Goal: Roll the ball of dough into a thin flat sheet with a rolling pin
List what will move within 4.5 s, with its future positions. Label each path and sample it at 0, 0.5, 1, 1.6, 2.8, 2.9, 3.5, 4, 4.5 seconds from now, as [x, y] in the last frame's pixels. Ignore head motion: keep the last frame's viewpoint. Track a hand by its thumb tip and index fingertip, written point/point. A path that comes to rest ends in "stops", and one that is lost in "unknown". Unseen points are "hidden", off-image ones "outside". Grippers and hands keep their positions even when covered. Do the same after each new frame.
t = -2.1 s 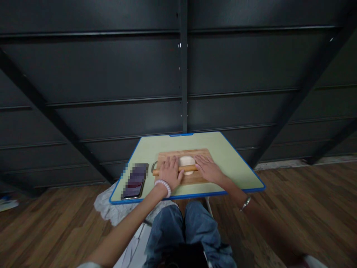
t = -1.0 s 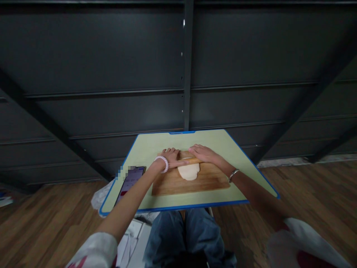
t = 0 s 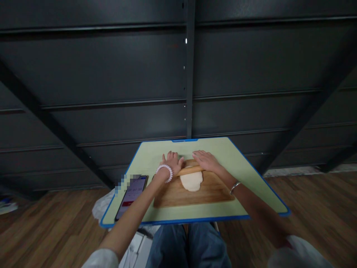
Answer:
wooden rolling pin: [185, 171] [186, 174] [186, 183] [185, 183] [182, 168] [182, 167] [182, 169] [182, 174] [183, 180]
left hand: [183, 158]/[178, 155] [185, 164]/[178, 157] [186, 181]/[182, 170] [186, 187]/[180, 172] [180, 160]/[177, 158] [181, 159]/[177, 156] [178, 161]/[174, 156] [181, 169]/[176, 160] [180, 182]/[179, 171]
right hand: [194, 157]/[193, 155] [201, 166]/[199, 160] [207, 190]/[204, 176] [200, 181]/[197, 168] [182, 156]/[182, 152] [182, 155]/[182, 151] [187, 155]/[186, 151] [193, 166]/[190, 160] [200, 182]/[192, 174]

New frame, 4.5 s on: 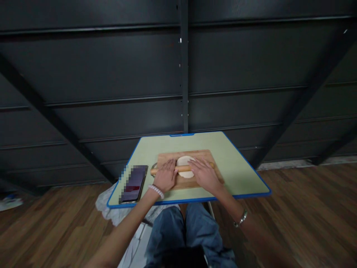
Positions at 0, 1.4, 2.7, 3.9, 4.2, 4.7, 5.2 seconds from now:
wooden rolling pin: [179, 169] [180, 161] [187, 148] [198, 147] stops
left hand: [177, 170]/[176, 161] [182, 156]/[177, 148] [180, 160]/[182, 158] unknown
right hand: [194, 170]/[187, 163] [191, 157]/[188, 154] [195, 152]/[194, 151] [196, 147]/[196, 149] stops

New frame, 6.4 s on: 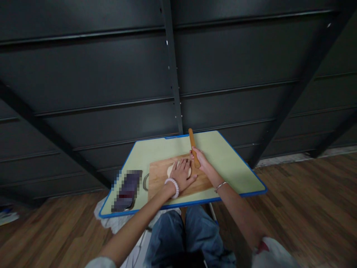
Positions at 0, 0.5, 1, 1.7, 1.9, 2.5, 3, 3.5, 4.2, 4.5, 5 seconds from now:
wooden rolling pin: [194, 148] [191, 147] [176, 154] [179, 166] [179, 165] [181, 168] [178, 172] [172, 180] [173, 181] [171, 177] [168, 172]
left hand: [197, 176]/[192, 162] [161, 165]/[166, 163] [159, 162]/[164, 154] [175, 164]/[171, 156] [176, 159]/[172, 151] [172, 159]/[171, 153] [169, 165]/[172, 160] [162, 186]/[162, 175] [181, 194]/[168, 176] [172, 184]/[161, 169] [161, 172]/[157, 162]
right hand: [192, 146]/[191, 151] [189, 149]/[190, 150] [185, 164]/[180, 155] [189, 158]/[188, 157] [190, 157]/[189, 156] [193, 166]/[194, 160] [189, 182]/[192, 169] [190, 187]/[184, 176] [182, 165]/[176, 159] [174, 160]/[172, 155] [172, 155]/[174, 149]

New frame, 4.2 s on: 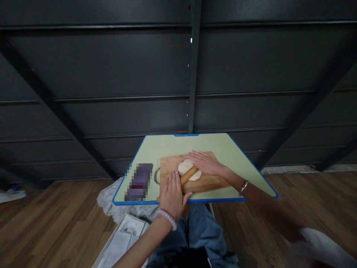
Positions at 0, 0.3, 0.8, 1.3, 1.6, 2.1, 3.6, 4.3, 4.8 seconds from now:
wooden rolling pin: [184, 178] [181, 174] [178, 169] [180, 173] [181, 179] [180, 168] [181, 160] [180, 168] [179, 175]
left hand: [191, 191]/[179, 173] [183, 180]/[172, 165] [172, 167]/[168, 158] [179, 177]/[175, 165] [183, 184]/[180, 171] [185, 161]/[179, 153] [181, 150]/[178, 148] [181, 168]/[177, 160] [181, 179]/[177, 169]
right hand: [193, 163]/[187, 157] [185, 158]/[182, 152] [183, 152]/[184, 147] [200, 173]/[195, 165] [203, 182]/[200, 170] [195, 160]/[196, 153] [194, 149]/[194, 147] [198, 171]/[194, 161] [201, 173]/[194, 167]

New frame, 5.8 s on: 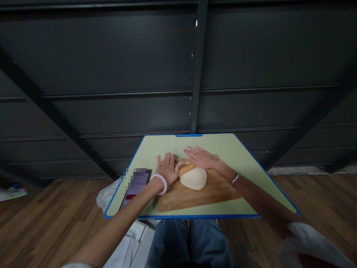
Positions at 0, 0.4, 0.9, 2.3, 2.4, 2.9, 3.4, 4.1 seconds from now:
wooden rolling pin: [181, 172] [178, 168] [180, 173] [182, 185] [183, 178] [211, 152] [215, 151] [214, 150]
left hand: [180, 163]/[173, 155] [175, 157]/[172, 152] [180, 166]/[174, 158] [182, 190]/[192, 183] [184, 185]/[195, 178] [203, 193]/[200, 168] [201, 186]/[199, 172] [203, 186]/[206, 171]
right hand: [187, 159]/[183, 152] [182, 153]/[181, 146] [192, 159]/[189, 153] [208, 194]/[208, 184] [209, 191]/[209, 181] [212, 158]/[209, 162] stops

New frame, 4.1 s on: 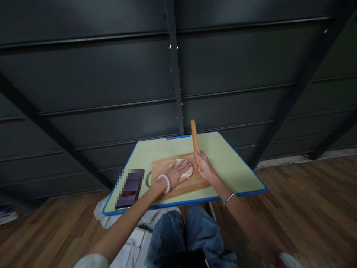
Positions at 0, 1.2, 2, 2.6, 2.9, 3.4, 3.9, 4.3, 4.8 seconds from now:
flattened white dough: [181, 169] [182, 165] [179, 157] [180, 164] [183, 170] [180, 172] stops
left hand: [189, 178]/[192, 165] [187, 171]/[188, 167] [180, 150]/[179, 154] [172, 157]/[179, 156] [179, 161]/[183, 161] [177, 170]/[174, 159] [190, 180]/[192, 167] [189, 175]/[190, 169] [190, 175]/[193, 172]

